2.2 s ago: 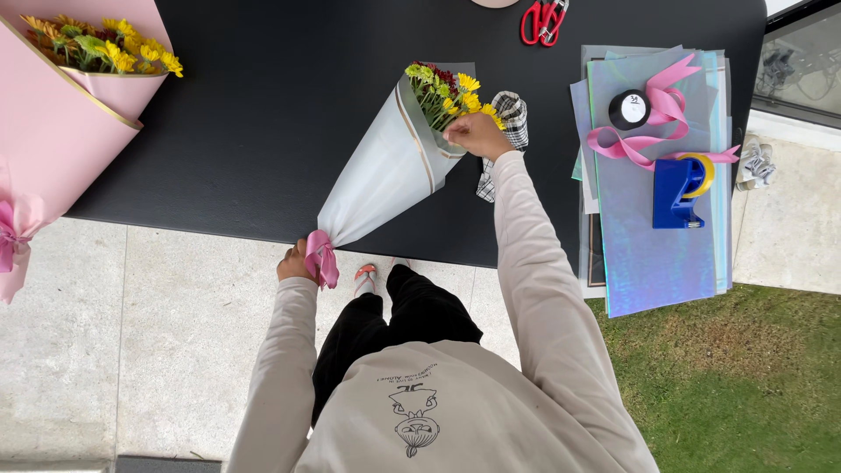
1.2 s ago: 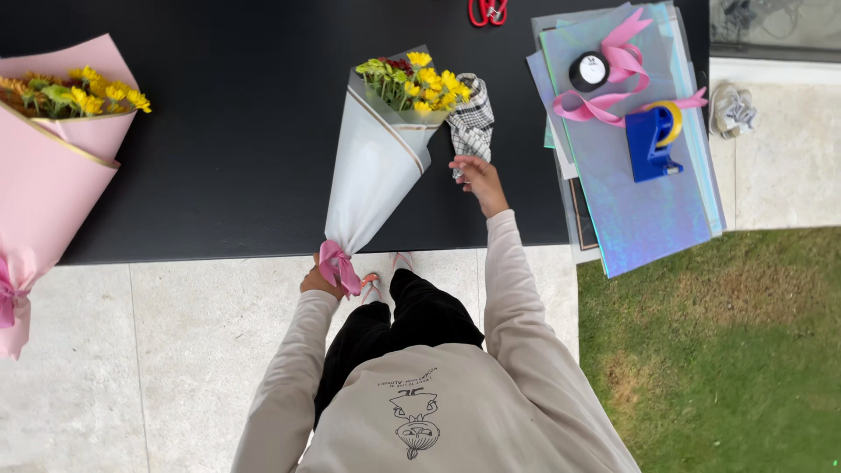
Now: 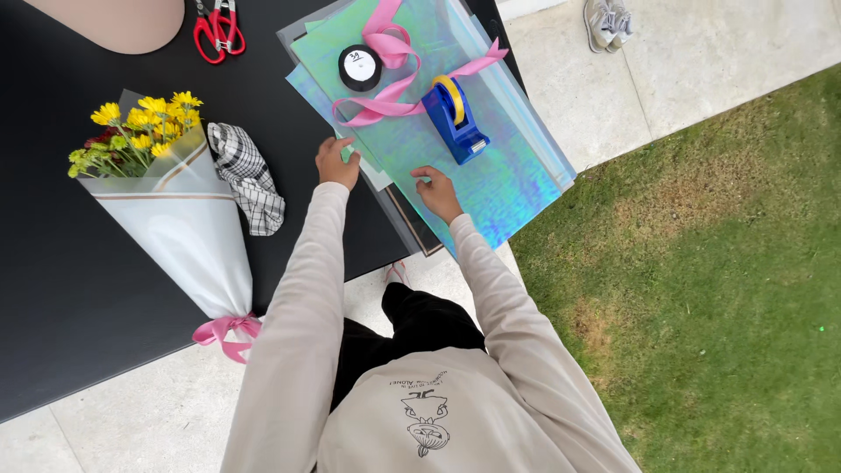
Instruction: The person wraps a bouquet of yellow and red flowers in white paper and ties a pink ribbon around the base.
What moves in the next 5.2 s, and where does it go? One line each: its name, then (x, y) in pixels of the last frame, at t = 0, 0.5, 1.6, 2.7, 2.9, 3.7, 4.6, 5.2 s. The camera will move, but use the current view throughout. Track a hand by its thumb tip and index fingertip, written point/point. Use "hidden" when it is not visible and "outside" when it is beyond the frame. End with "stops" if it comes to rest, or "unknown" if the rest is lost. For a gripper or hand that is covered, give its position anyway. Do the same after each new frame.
long pink satin ribbon: (365, 109) (373, 100) (331, 84) (206, 396) (228, 380) (294, 343) (260, 367) (285, 294)
blue tape dispenser with yellow tape: (455, 120) (455, 120) (462, 124) (439, 153) stops
left hand: (359, 153)/(352, 141) (366, 114)/(366, 111) (284, 87)/(282, 97) (135, 453)/(137, 451) (143, 437)/(149, 432) (254, 344)/(254, 345) (254, 321)/(252, 319) (248, 331)/(242, 326)
right hand: (419, 181)/(411, 172) (376, 127)/(376, 107) (467, 148)/(488, 137) (271, 365)/(256, 370) (276, 356)/(277, 368) (306, 313)/(309, 309) (259, 356)/(253, 319) (299, 272)/(304, 272)

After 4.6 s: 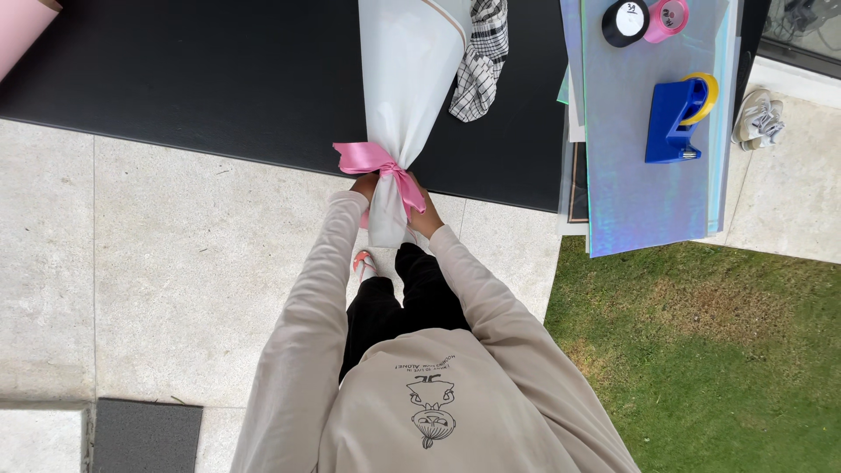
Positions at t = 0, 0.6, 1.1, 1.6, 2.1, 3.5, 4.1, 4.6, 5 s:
long pink satin ribbon: (365, 218) (413, 171) (417, 176) (408, 175) (397, 176) (427, 129) (426, 135) (428, 105) (421, 32)
left hand: (373, 177)/(369, 175) (359, 183)/(352, 177) (362, 213)/(351, 205) (298, 194)/(301, 201) (249, 165)/(235, 174) (423, 148)/(426, 134) (456, 95)/(444, 82) (395, 49)/(401, 6) (426, 98)/(428, 96)
right hand: (388, 205)/(396, 171) (446, 157)/(448, 160) (482, 133)/(483, 131) (488, 150)/(488, 150) (518, 112)/(508, 112) (443, 78)/(451, 65) (429, 114)/(433, 120) (456, 66)/(440, 89) (432, 68)/(423, 76)

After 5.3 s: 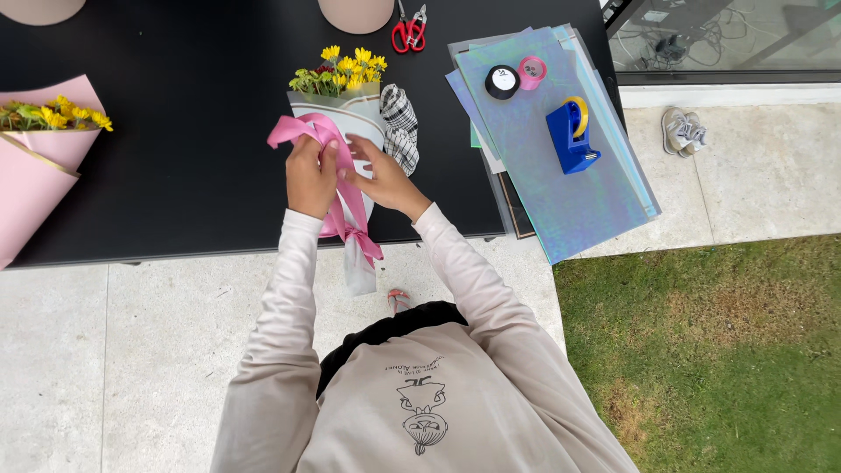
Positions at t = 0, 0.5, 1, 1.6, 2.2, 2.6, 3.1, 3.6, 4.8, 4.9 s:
long pink satin ribbon: (346, 181) (352, 172) (348, 132) (340, 188) (340, 202) (338, 204) (326, 198) (330, 191) (338, 198) (333, 201)
left hand: (331, 142)/(331, 145) (303, 145)/(285, 144) (343, 160)/(332, 155) (334, 153)/(336, 171) (348, 202)/(338, 207) (341, 195)/(334, 199) (319, 189)/(316, 194) (291, 196)/(290, 208) (347, 226)/(338, 230) (345, 226)/(337, 229)
right hand: (339, 174)/(345, 134) (364, 177)/(367, 179) (331, 192)/(332, 176) (349, 169)/(353, 186) (344, 183)/(344, 181) (345, 219)/(340, 191) (357, 200)/(358, 197) (401, 175)/(397, 169) (347, 209)/(357, 195) (346, 217)/(345, 213)

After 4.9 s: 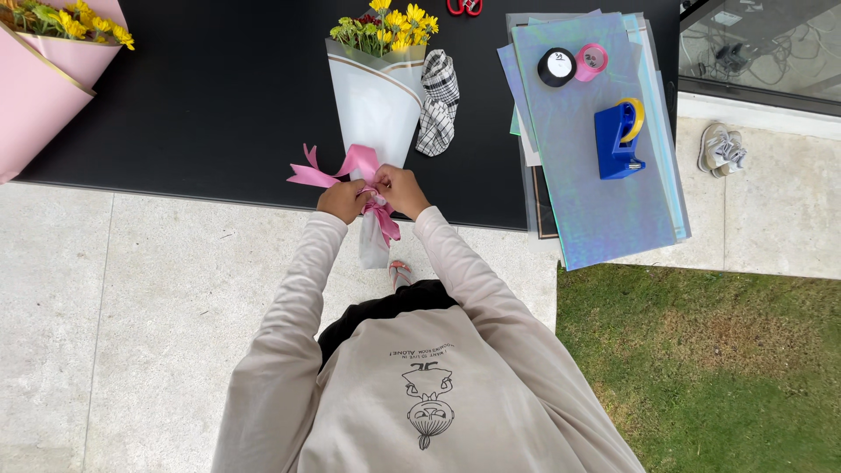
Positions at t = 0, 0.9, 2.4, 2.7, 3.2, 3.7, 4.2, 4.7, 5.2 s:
long pink satin ribbon: (363, 166) (380, 181) (396, 223) (393, 222) (393, 224) (396, 223) (389, 221) stops
left hand: (372, 194)/(362, 196) (369, 184)/(370, 187) (379, 230)/(374, 225) (373, 224)/(370, 224) (362, 224)/(358, 224) (367, 225)/(364, 226) (361, 224)/(356, 228) (340, 226)/(339, 228) (343, 245)/(340, 240)
right hand: (373, 184)/(374, 180) (395, 172)/(385, 170) (433, 201)/(432, 185) (405, 225)/(405, 226) (413, 223)/(415, 226) (424, 236)/(430, 237) (418, 225)/(424, 222) (406, 220)/(409, 225) (403, 242)/(404, 244)

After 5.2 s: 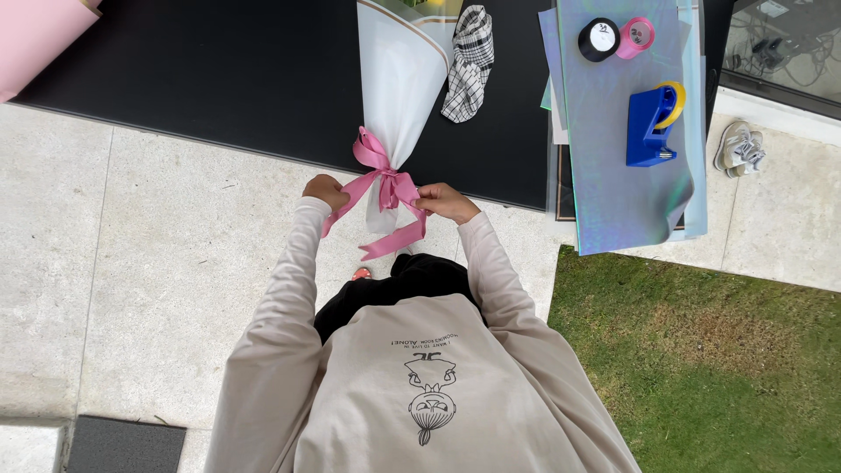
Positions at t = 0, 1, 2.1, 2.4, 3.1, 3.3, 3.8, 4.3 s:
long pink satin ribbon: (396, 180) (391, 156) (378, 174) (378, 172) (383, 171) (383, 170) (382, 167) (390, 155)
left hand: (346, 201)/(344, 196) (375, 148)/(382, 142) (360, 165)/(363, 159) (365, 162)/(355, 185) (355, 172)/(352, 177) (354, 166)/(356, 175) (357, 169)/(352, 169) (381, 158)/(388, 154)
right hand: (409, 204)/(410, 206) (416, 157)/(406, 148) (386, 181)/(387, 185) (392, 180)/(399, 194) (426, 176)/(428, 185) (420, 159)/(422, 166) (405, 154)/(403, 152) (403, 154)/(406, 148)

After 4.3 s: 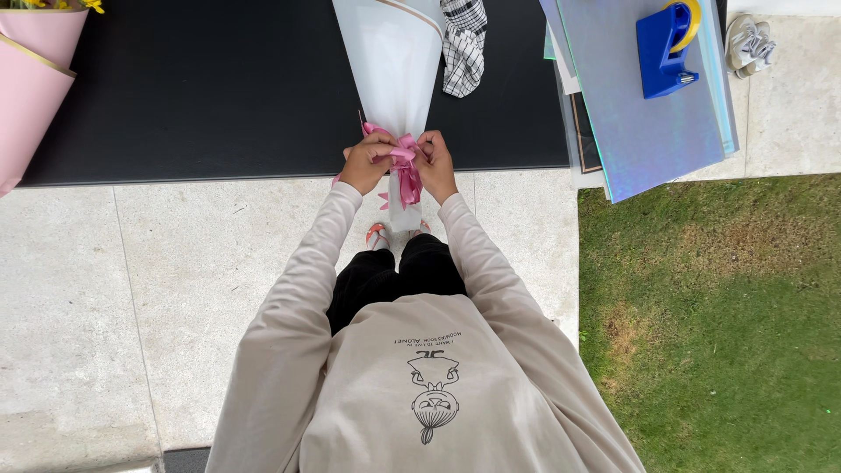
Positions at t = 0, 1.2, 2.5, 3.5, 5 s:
long pink satin ribbon: (403, 152) (399, 158) (403, 160) (403, 168) (407, 174)
left hand: (397, 159)/(403, 153) (389, 141)/(403, 136) (399, 150)/(393, 146) (369, 168)/(365, 168) (365, 180)/(362, 180)
right hand: (415, 148)/(416, 141) (405, 153)/(398, 159) (414, 164)/(409, 161) (443, 158)/(440, 160) (443, 171)/(442, 172)

